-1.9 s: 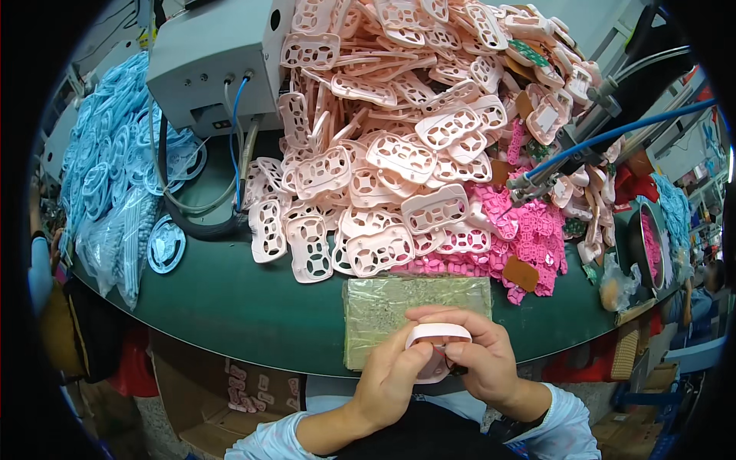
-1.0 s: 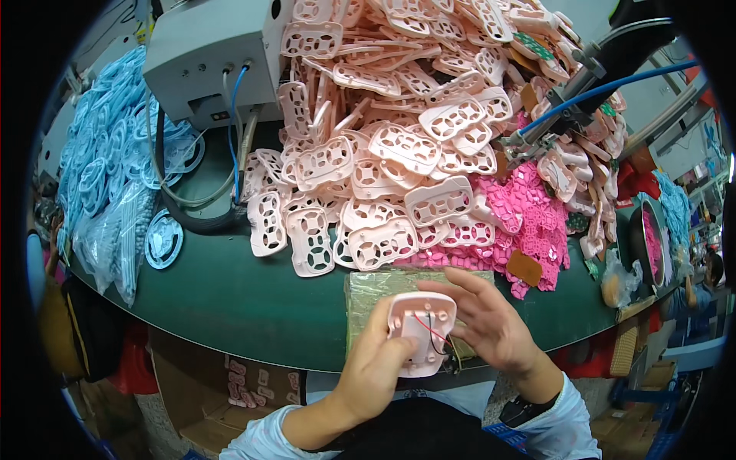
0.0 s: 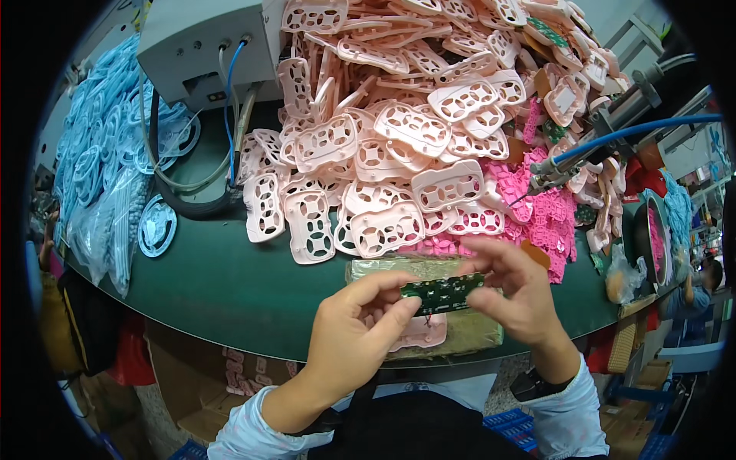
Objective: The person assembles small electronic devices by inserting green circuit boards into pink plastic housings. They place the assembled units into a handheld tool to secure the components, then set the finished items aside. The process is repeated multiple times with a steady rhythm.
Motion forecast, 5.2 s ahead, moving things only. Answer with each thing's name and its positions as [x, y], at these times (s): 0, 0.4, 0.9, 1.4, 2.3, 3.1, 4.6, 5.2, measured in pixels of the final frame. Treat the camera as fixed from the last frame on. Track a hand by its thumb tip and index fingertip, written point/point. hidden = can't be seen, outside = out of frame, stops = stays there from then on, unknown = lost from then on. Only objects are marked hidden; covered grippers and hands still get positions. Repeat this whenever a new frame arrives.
green circuit board: [443, 294] [414, 301] [411, 325] [408, 337] [417, 351] [414, 346] [422, 339] [420, 336]
left hand: [412, 309]/[409, 277] [389, 313]/[382, 278] [386, 339]/[382, 322] [380, 344]/[385, 335] [395, 358]/[397, 351] [402, 377]/[414, 355] [405, 372]/[415, 351] [402, 367]/[411, 350]
right hand: [462, 293]/[466, 250] [421, 358]/[418, 330] [437, 343]/[436, 336] [444, 341]/[443, 332] [460, 344]/[445, 332] [446, 339]/[427, 327] [450, 353]/[436, 338] [449, 376]/[445, 357]

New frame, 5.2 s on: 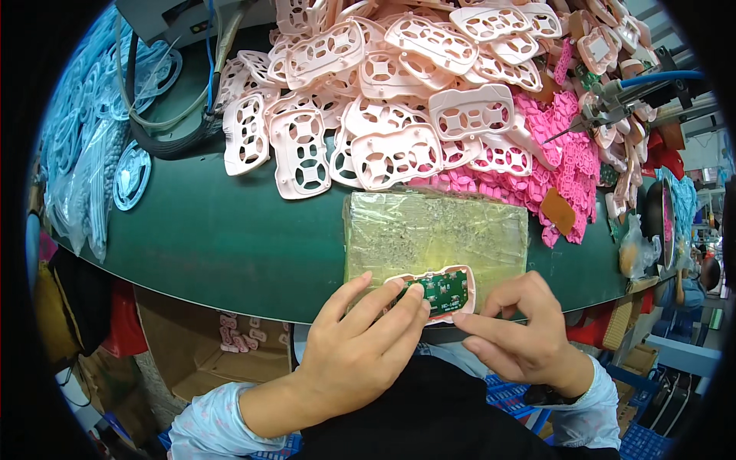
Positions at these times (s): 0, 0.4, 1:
right hand: [465, 343]/[464, 320] [453, 341]/[450, 319] [443, 345]/[430, 331]

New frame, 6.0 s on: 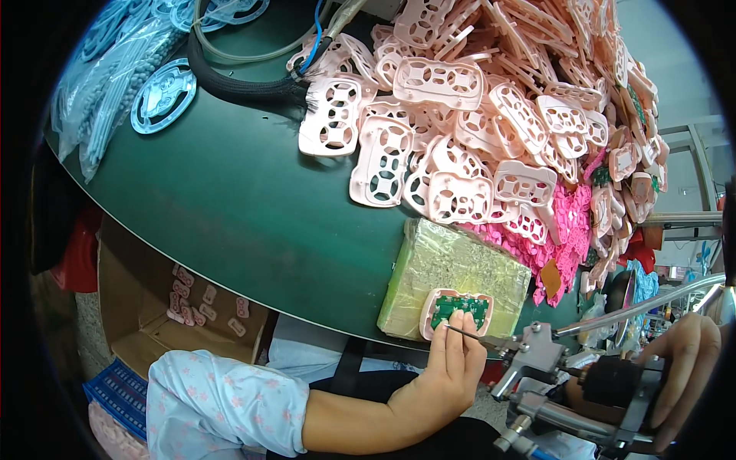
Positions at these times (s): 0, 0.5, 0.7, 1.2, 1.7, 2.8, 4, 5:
pale pink back housing: [457, 315] [466, 318] [468, 315] [479, 321] stops
green circuit board: [458, 312] [467, 314] [468, 312] [481, 319] stops
pneumatic screwdriver with blue hose: hidden [588, 389] [619, 369] [706, 263] [702, 221] stops
pale pink perforated faceplate: [460, 198] [460, 198] [460, 198] [468, 192] [431, 196] [483, 288] [478, 296] [483, 315]
bright pink button pad: hidden hidden hidden hidden hidden [511, 290] [505, 302] [509, 321]
left hand: [458, 371]/[474, 336] [456, 374]/[474, 337] [460, 376]/[469, 345] [473, 198]/[478, 187] [457, 207]/[463, 182] [500, 296]/[506, 281] [506, 313]/[506, 281] [510, 324]/[511, 278]

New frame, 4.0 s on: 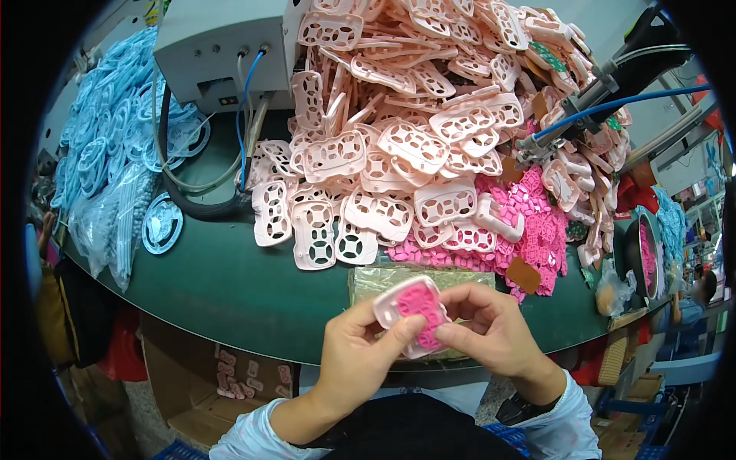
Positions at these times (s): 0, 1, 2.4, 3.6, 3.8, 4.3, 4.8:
pale pink perforated faceplate: [409, 315] [418, 329] [416, 320] [433, 339] [438, 337] [443, 330] [457, 348]
bright pink button pad: [421, 314] [428, 328] [425, 315] [444, 349] [448, 341] [453, 337] [456, 349]
left hand: [420, 324]/[418, 296] [423, 331]/[418, 293] [419, 345]/[414, 297] [442, 351]/[451, 307] [437, 352]/[447, 301] [435, 338]/[433, 296] [382, 370]/[380, 335]
right hand: [437, 325]/[435, 312] [449, 327]/[433, 307] [436, 337]/[452, 311] [461, 333]/[459, 313] [461, 314]/[467, 286] [480, 328]/[476, 285] [478, 346]/[476, 332]

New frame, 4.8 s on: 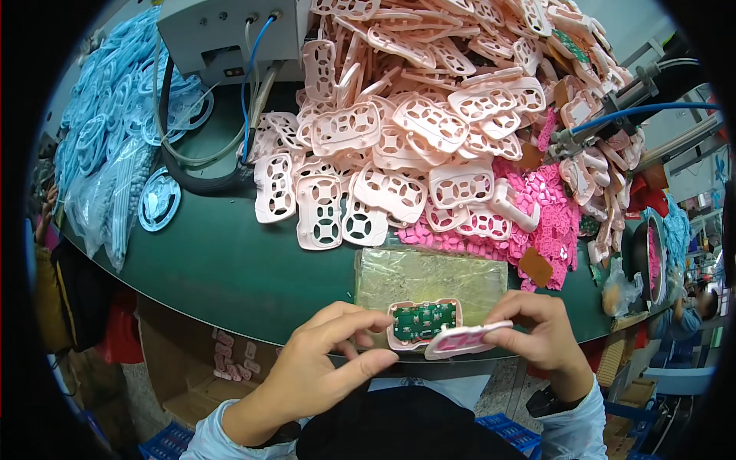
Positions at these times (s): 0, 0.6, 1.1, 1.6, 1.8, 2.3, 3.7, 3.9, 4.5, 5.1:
pale pink back housing: [424, 324] [424, 324] [424, 324] [422, 330] [424, 333] [424, 333] [421, 330] [417, 336] [435, 364] [437, 368]
pale pink perforated faceplate: [466, 339] [447, 308] [425, 294] [414, 302] [405, 300] [443, 303] [422, 324] [418, 340] [434, 378] [435, 382]
bright pink button pad: [465, 340] [449, 299] [426, 288] [415, 294] [405, 293] [445, 294] [424, 322] [418, 338] hidden hidden
left hand: [387, 361]/[386, 323] [418, 309]/[409, 257] [390, 298]/[382, 251] [379, 308]/[372, 263] [368, 305]/[361, 264] [412, 306]/[411, 258] [403, 340]/[402, 288] [412, 351]/[413, 313] [412, 393]/[419, 348] [415, 402]/[412, 357]
right hand: [487, 338]/[486, 323] [463, 332]/[459, 306] [465, 341]/[468, 281] [444, 336]/[442, 289] [466, 348]/[466, 325] [456, 334]/[453, 300] [443, 349]/[429, 329] [438, 363]/[431, 340] [458, 391]/[467, 342] [466, 402]/[456, 352]

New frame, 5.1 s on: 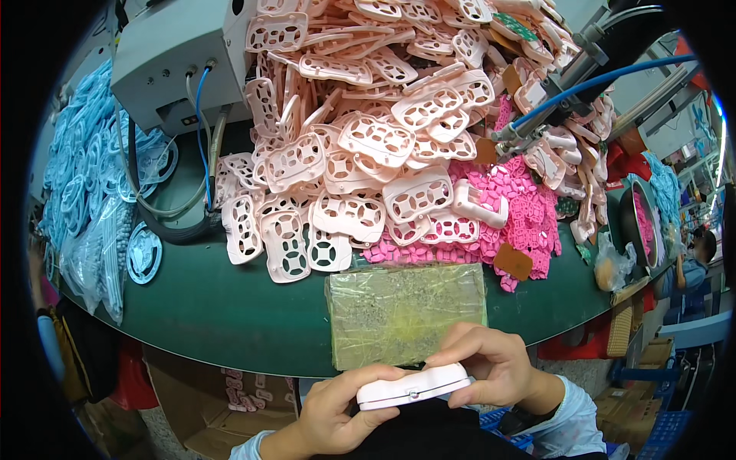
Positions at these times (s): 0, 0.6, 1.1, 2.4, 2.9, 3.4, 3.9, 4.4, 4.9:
pale pink back housing: [413, 382] [418, 377] [428, 370] [422, 377] [393, 362] [402, 340] [397, 325] stops
pneumatic screwdriver with blue hose: [575, 75] [575, 75] [575, 75] [575, 75] [575, 75] [575, 75] [635, 179] [515, 360] [543, 371]
pale pink perforated faceplate: [415, 394] [421, 388] [436, 378] [427, 386] [392, 341] [400, 323] stops
left hand: [400, 414]/[391, 372] [410, 403]/[409, 366] [423, 393]/[424, 351] [404, 384]/[418, 356] [376, 332]/[393, 321] [392, 345]/[390, 309] [406, 359]/[398, 309] [405, 348]/[406, 307] [407, 348]/[408, 306]
right hand: [449, 411]/[430, 364] [443, 391]/[432, 356] [429, 381]/[436, 355] [432, 383]/[429, 355] [414, 374]/[412, 354] [432, 322]/[428, 297] [689, 119]/[645, 53] [665, 368]/[671, 332] unknown

